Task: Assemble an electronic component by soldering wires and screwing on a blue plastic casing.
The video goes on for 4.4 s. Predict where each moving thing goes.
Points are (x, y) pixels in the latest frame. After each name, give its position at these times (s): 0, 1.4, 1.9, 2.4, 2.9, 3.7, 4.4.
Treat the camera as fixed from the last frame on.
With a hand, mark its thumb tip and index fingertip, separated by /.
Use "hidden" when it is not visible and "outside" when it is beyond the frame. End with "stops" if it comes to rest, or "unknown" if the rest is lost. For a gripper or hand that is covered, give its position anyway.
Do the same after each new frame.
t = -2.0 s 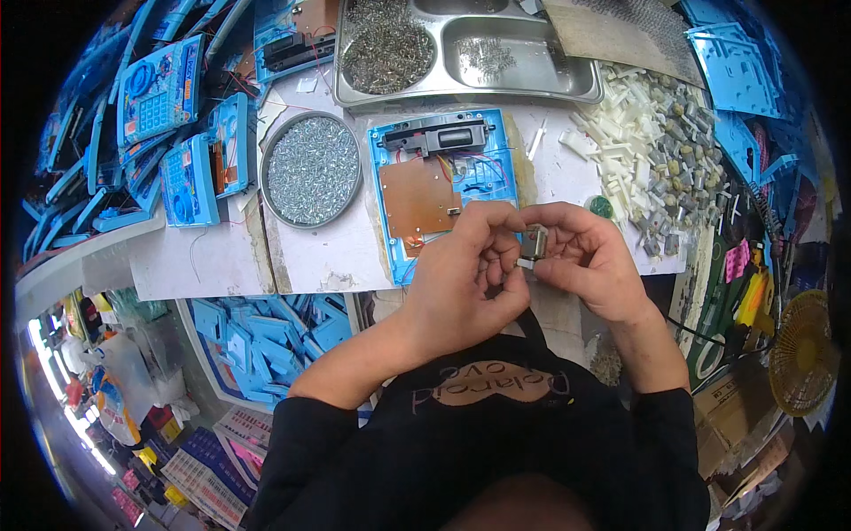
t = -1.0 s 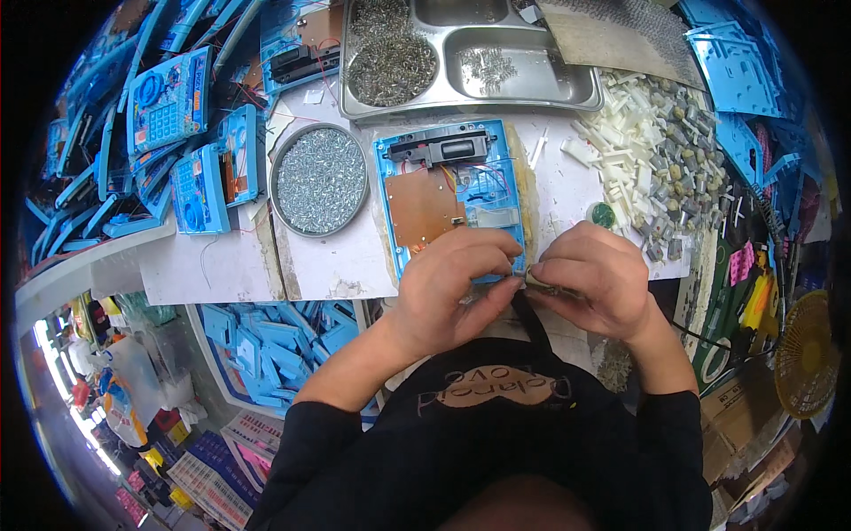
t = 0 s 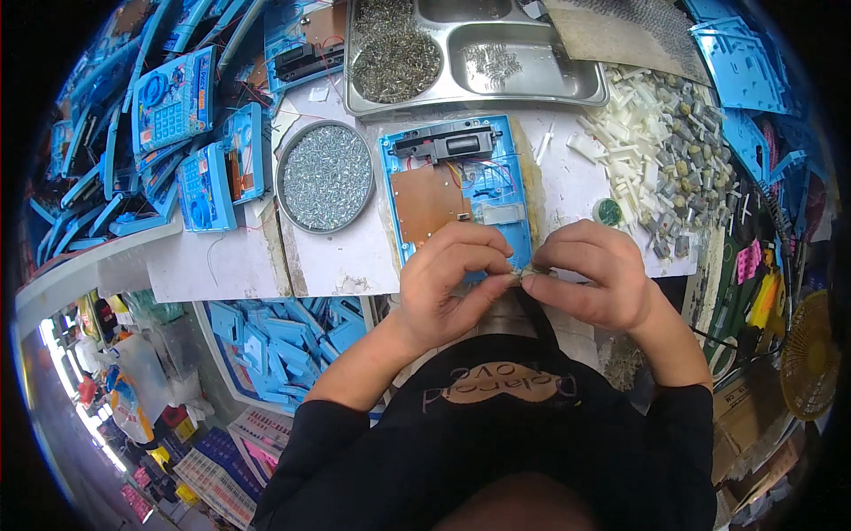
small metal motor: (531, 276) (511, 173) (501, 174) stops
bunch of thin colored wires: (453, 175) (431, 186) (428, 185) (424, 178) (428, 187) stops
left hand: (507, 277)/(503, 261) (429, 220)/(434, 204) (430, 213)/(432, 197) (425, 198)/(425, 184) (429, 220)/(429, 206) stops
right hand: (545, 291)/(529, 280) (522, 184)/(519, 157) (520, 183)/(515, 161) (531, 256)/(525, 242) (502, 261)/(517, 248) (511, 269)/(491, 250) (510, 265)/(500, 248)

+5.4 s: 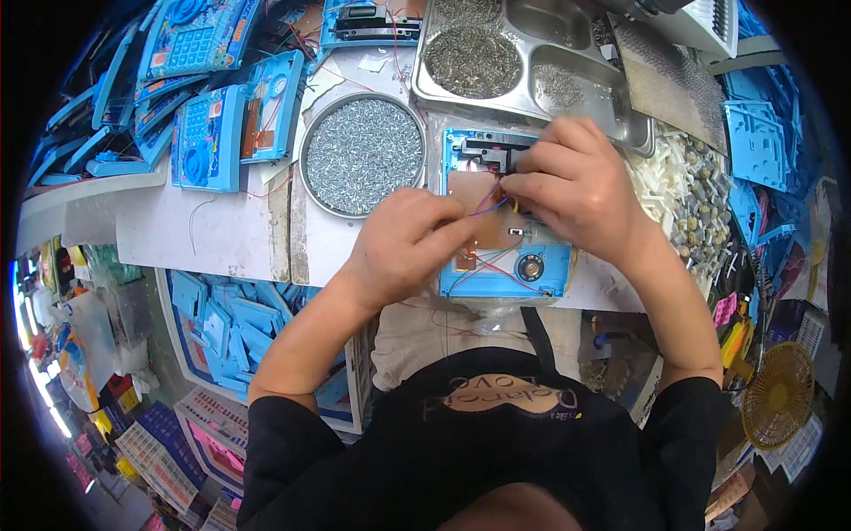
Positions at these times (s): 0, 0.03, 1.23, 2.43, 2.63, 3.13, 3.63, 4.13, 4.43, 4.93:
black soldering iron: hidden hidden hidden (759, 370) (692, 325) (639, 273) (637, 273) (636, 273) (645, 272) (652, 274)
bunch of thin colored wires: (489, 202) (490, 196) (531, 187) hidden hidden hidden hidden hidden hidden hidden
left hand: (458, 241)/(476, 226) (455, 238)/(473, 224) (523, 181)/(526, 173) (536, 195)/(534, 187) (537, 197)/(536, 191) (531, 202)/(532, 195) stops
right hand: (527, 200)/(520, 189) (530, 200)/(524, 189) (539, 194)/(556, 190) (759, 379)/(761, 363) (688, 321)/(697, 302) (614, 266)/(626, 245) (609, 263)/(623, 242) (607, 263)/(622, 242) (618, 265)/(633, 244) (630, 269)/(646, 248)

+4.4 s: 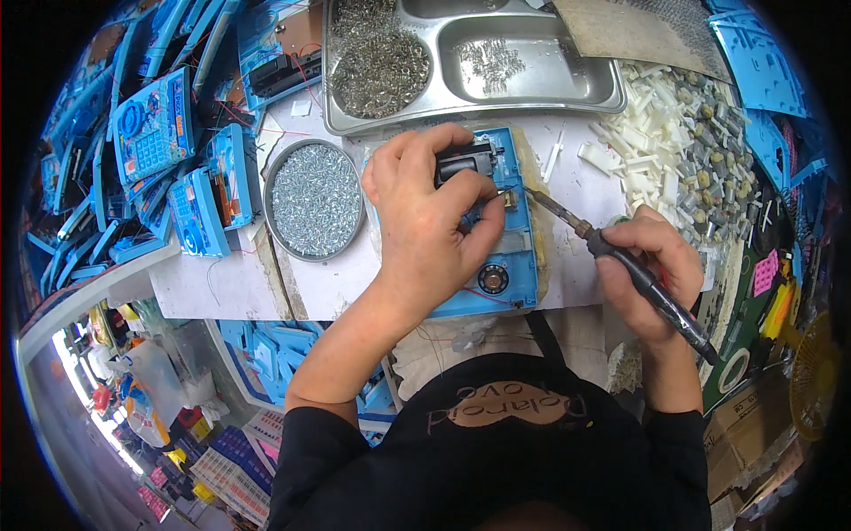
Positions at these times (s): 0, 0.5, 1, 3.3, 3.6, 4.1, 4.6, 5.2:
black soldering iron: (630, 265) (642, 267) (641, 269) (628, 278) (633, 268) (572, 199) (503, 159) (578, 173)
left hand: (487, 204)/(482, 198) (487, 207)/(483, 198) (486, 216)/(484, 205) (464, 232)/(454, 211) (429, 239)/(462, 224) (444, 193)/(446, 184) (448, 199)/(450, 190) (455, 204)/(445, 202)
right hand: (595, 261)/(610, 232) (611, 264)/(629, 233) (610, 268)/(626, 236) (603, 281)/(621, 250) (611, 272)/(629, 237) (537, 219)/(549, 141) (466, 185)/(450, 98) (544, 199)/(556, 132)

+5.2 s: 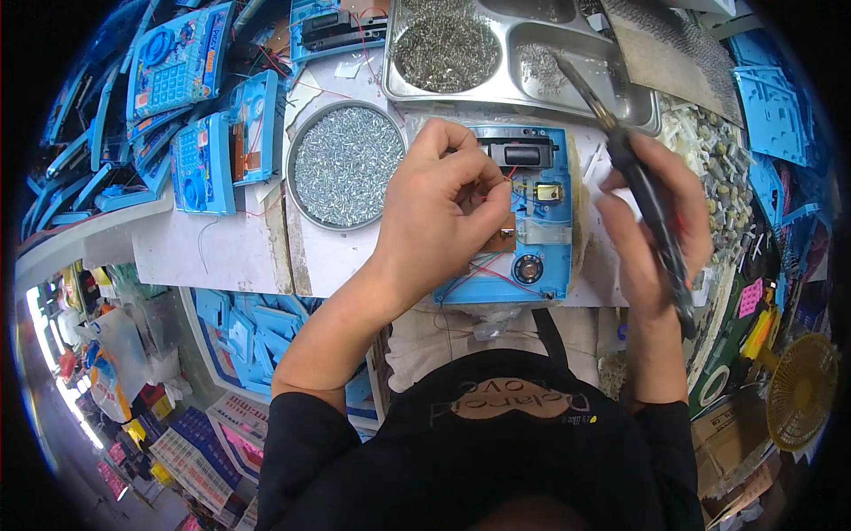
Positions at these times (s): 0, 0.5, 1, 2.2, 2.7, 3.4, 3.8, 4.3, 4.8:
black soldering iron: (636, 179) (624, 255) (609, 253) (613, 248) (606, 240) (611, 240) (640, 260) (647, 262) (672, 250)
bunch of thin colored wires: (512, 179) (506, 178) (508, 178) (505, 178) (505, 177) (503, 177) (504, 179) (494, 181) (489, 177)
left hand: (504, 191)/(494, 187) (496, 188)/(485, 187) (496, 189)/(486, 188) (497, 188)/(482, 189) (497, 187)/(483, 186) (497, 183)/(482, 184) (497, 183)/(482, 184) (492, 182)/(480, 183) (536, 232)/(546, 223)
right hand: (599, 197)/(626, 141) (597, 259)/(618, 225) (583, 255)/(601, 225) (591, 250)/(604, 220) (580, 241)/(593, 211) (582, 241)/(600, 211) (618, 266)/(640, 236) (625, 267)/(649, 235) (653, 263)/(678, 223)

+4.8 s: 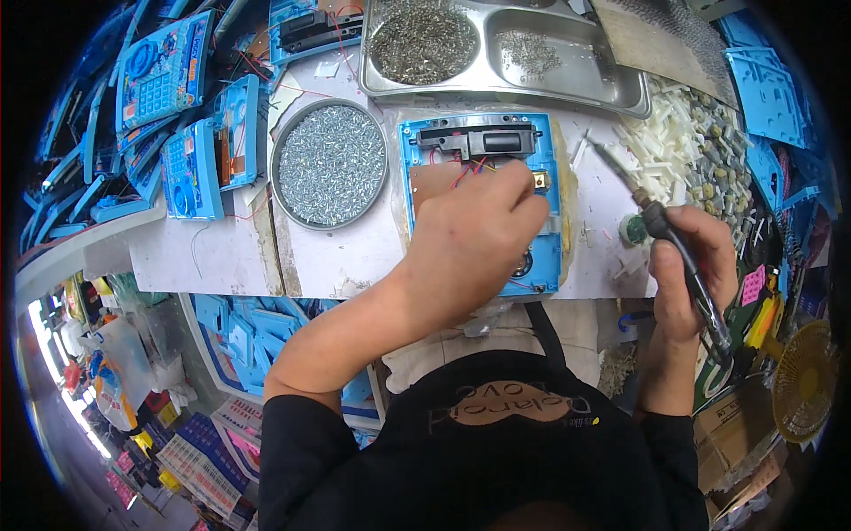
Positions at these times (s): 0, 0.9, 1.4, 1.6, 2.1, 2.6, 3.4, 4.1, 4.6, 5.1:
black soldering iron: (668, 236) (672, 277) (628, 295) (625, 293) (618, 292) (620, 293) (635, 299) (635, 299) (620, 293) (618, 294)
left hand: (524, 222)/(534, 212) (505, 228)/(513, 219) (500, 241)/(504, 232) (497, 242)/(505, 233) (498, 242)/(504, 232) (499, 242)/(504, 233) (500, 248)/(510, 240) (500, 255)/(502, 244) stops
right hand: (649, 250)/(673, 208) (667, 282)/(676, 250) (610, 297)/(620, 279) (608, 297)/(616, 278) (601, 296)/(609, 277) (602, 295)/(613, 278) (617, 303)/(628, 280) (614, 302)/(625, 282) (601, 298)/(612, 278) (600, 298)/(610, 281)

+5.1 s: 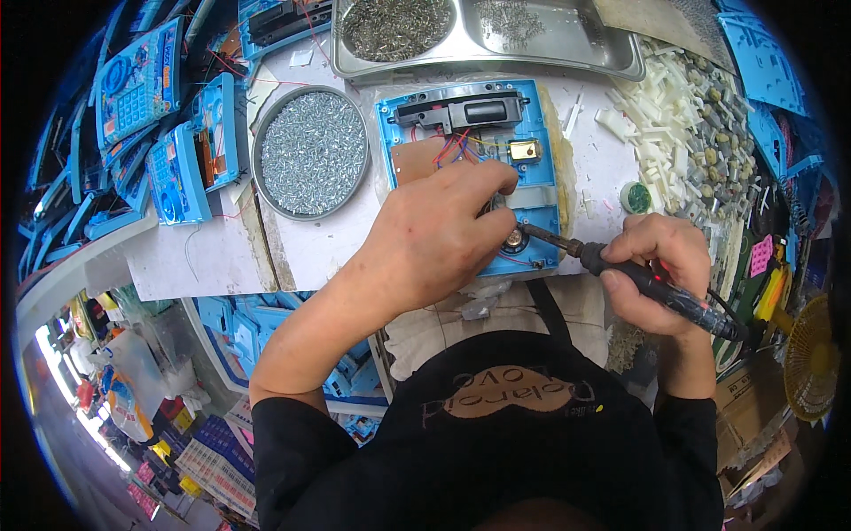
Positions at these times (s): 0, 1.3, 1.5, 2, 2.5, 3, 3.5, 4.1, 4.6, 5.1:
left hand: (488, 232)/(499, 219) (447, 235)/(462, 212) (445, 223)/(454, 197) (479, 231)/(496, 199) (499, 195)/(515, 157) (501, 196)/(514, 160) (493, 197)/(511, 158) (496, 196)/(511, 158) (494, 199)/(506, 157) (480, 152)/(484, 130)
right hand: (603, 273)/(613, 254) (782, 274)/(773, 243) (736, 256)/(733, 223) (532, 156)/(555, 153) (535, 153)/(555, 145) (544, 148)/(562, 149) (534, 150)/(553, 151) (537, 149)/(552, 158) (532, 151)/(545, 150) (769, 94)/(781, 111)

